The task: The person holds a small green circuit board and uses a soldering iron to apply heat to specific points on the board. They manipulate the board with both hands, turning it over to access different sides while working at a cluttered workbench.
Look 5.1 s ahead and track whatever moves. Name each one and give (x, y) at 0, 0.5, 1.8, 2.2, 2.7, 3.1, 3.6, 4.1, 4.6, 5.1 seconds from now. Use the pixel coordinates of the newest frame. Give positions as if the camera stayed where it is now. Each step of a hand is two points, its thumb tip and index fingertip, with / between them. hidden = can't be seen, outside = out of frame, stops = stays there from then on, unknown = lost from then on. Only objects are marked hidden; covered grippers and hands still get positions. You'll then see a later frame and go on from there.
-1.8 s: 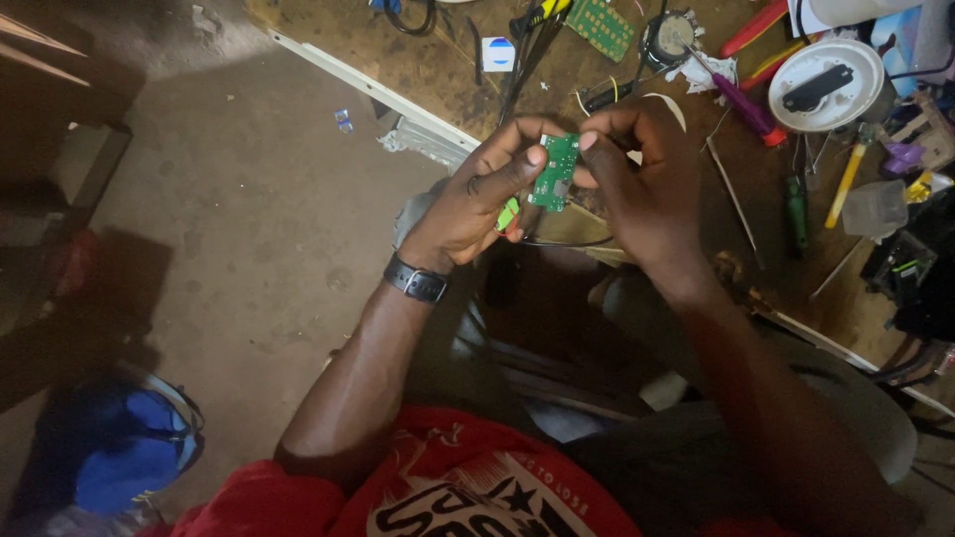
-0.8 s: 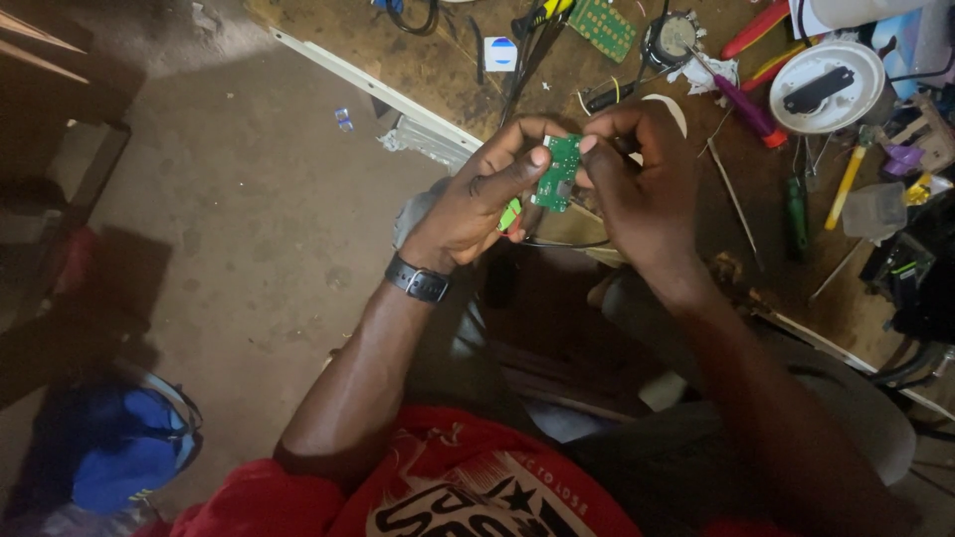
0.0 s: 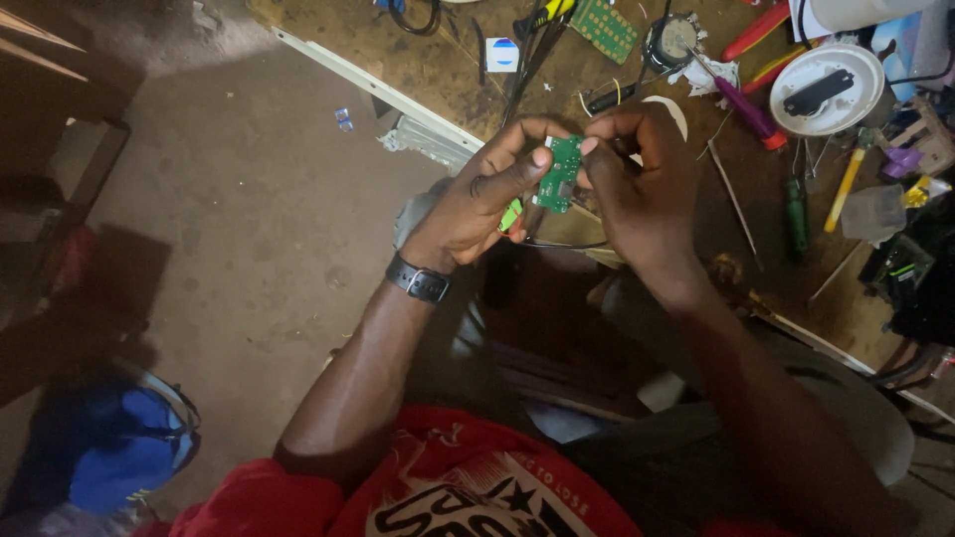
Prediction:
small green circuit board: (558, 173) (558, 171) (558, 174) (558, 173) (551, 168) (547, 166) (544, 171) (542, 172) (544, 172) (512, 144)
small lime-green block: (512, 215) (510, 213) (510, 215) (510, 215) (505, 211) (502, 209) (501, 212) (501, 212) (503, 213) (478, 192)
left hand: (547, 156)/(568, 148) (545, 153)/(565, 148) (549, 152)/(572, 130) (548, 153)/(571, 128) (541, 147)/(553, 149) (532, 146)/(552, 142) (528, 145)/(557, 131) (533, 147)/(564, 129) (531, 148)/(562, 129) (489, 122)/(519, 111)
right hand: (594, 143)/(595, 138) (598, 139)/(600, 135) (594, 135)/(599, 128) (595, 136)/(594, 127) (673, 90)/(653, 75) (609, 137)/(602, 137) (575, 179)/(586, 148) (573, 174)/(586, 154) (580, 163)/(593, 155) (674, 122)/(681, 111)

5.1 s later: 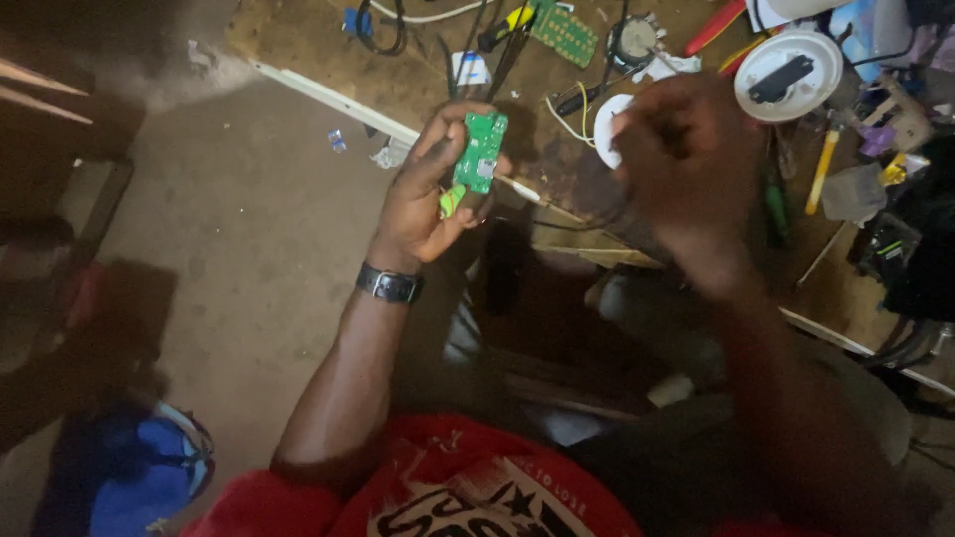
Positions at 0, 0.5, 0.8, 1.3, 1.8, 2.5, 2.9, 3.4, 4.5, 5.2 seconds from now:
small green circuit board: (480, 152) (488, 159) (501, 164) (505, 167) (504, 173) (518, 184) (532, 227) (548, 188) stops
small lime-green block: (452, 200) (459, 205) (473, 207) (475, 208) (474, 214) (485, 225) (505, 241) (490, 227) stops
left hand: (456, 133)/(485, 120) (471, 146)/(498, 126) (491, 158)/(514, 133) (496, 163)/(517, 144) (506, 175)/(517, 149) (529, 193)/(531, 164) (537, 200)/(549, 225) (518, 179)/(537, 192) (512, 177)/(545, 189) (514, 179)/(528, 184)
right hand: (633, 119)/(638, 109) (891, 120)/(896, 68) (807, 128)/(809, 108) (709, 143)/(728, 150) (679, 147)/(691, 141) (646, 178)/(643, 165) (574, 219)/(572, 206) (586, 189)/(584, 194) (582, 194)/(586, 202) (581, 194)/(586, 203)

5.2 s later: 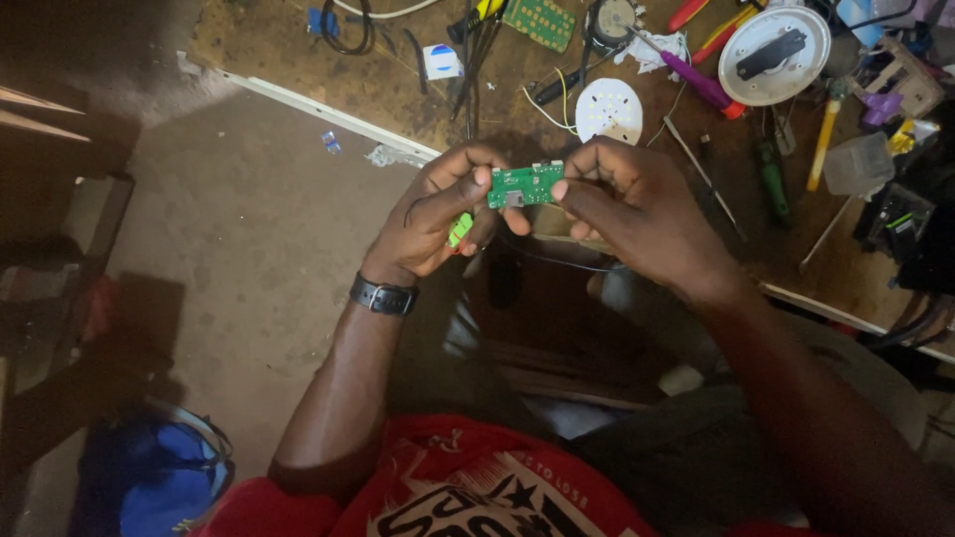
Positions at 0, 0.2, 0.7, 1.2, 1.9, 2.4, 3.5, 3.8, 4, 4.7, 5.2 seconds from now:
small green circuit board: (525, 185) (525, 185) (526, 186) (537, 170) outside (927, 199) (774, 343) (763, 312) (692, 301) (634, 305) (606, 262)
small lime-green block: (460, 230) (460, 230) (461, 229) (486, 233) (501, 166) (533, 139) (523, 177) stops
left hand: (486, 177)/(503, 180) (484, 176)/(502, 177) (484, 173)/(511, 167) (515, 186)/(531, 160) (511, 180)/(515, 111) (534, 147)/(553, 103) (725, 362)/(723, 341) (757, 369)/(778, 337) (680, 303)/(687, 294) (640, 311)/(633, 317) (615, 290)/(601, 290)
right hand: (557, 187)/(564, 196) (559, 190)/(563, 197) (563, 190)/(561, 194) (561, 193)/(560, 201) (954, 232)/outside (932, 259)/(925, 251) (807, 388)/(779, 388) (797, 359)/(782, 346) (741, 355)/(733, 345) outside outside

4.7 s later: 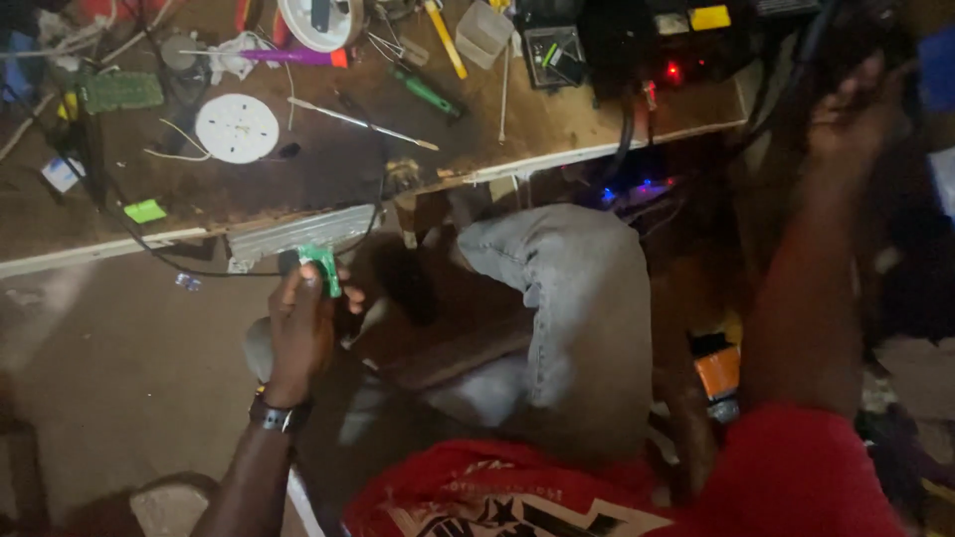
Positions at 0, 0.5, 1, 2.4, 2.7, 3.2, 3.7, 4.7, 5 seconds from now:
small green circuit board: (318, 270) (267, 254) (235, 276) (221, 271) stops
black-handled soldering iron: hidden (698, 74) (379, 214) (384, 239) (409, 232) (385, 239) stops
left hand: (307, 273)/(346, 277) (290, 270)/(292, 276) (239, 286)/(254, 310) (215, 287)/(258, 283) stops
right hand: (913, 75)/(878, 70) (745, 136)/(725, 124) (387, 218)/(393, 191) (386, 245)/(398, 230) (411, 233)/(423, 217) (386, 244)/(394, 226) (389, 242)/(399, 225) (387, 244)/(399, 230) (394, 244)/(403, 227)

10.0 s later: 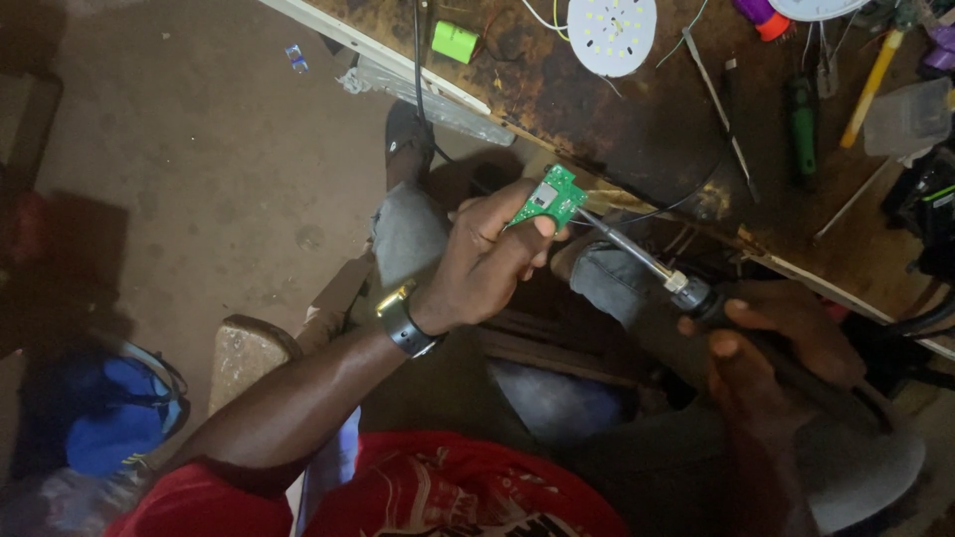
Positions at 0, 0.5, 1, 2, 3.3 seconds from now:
right hand: (724, 324)/(735, 317) (729, 331)/(745, 316) (731, 333)/(739, 323) (723, 333)/(739, 327) (718, 343)/(744, 336)

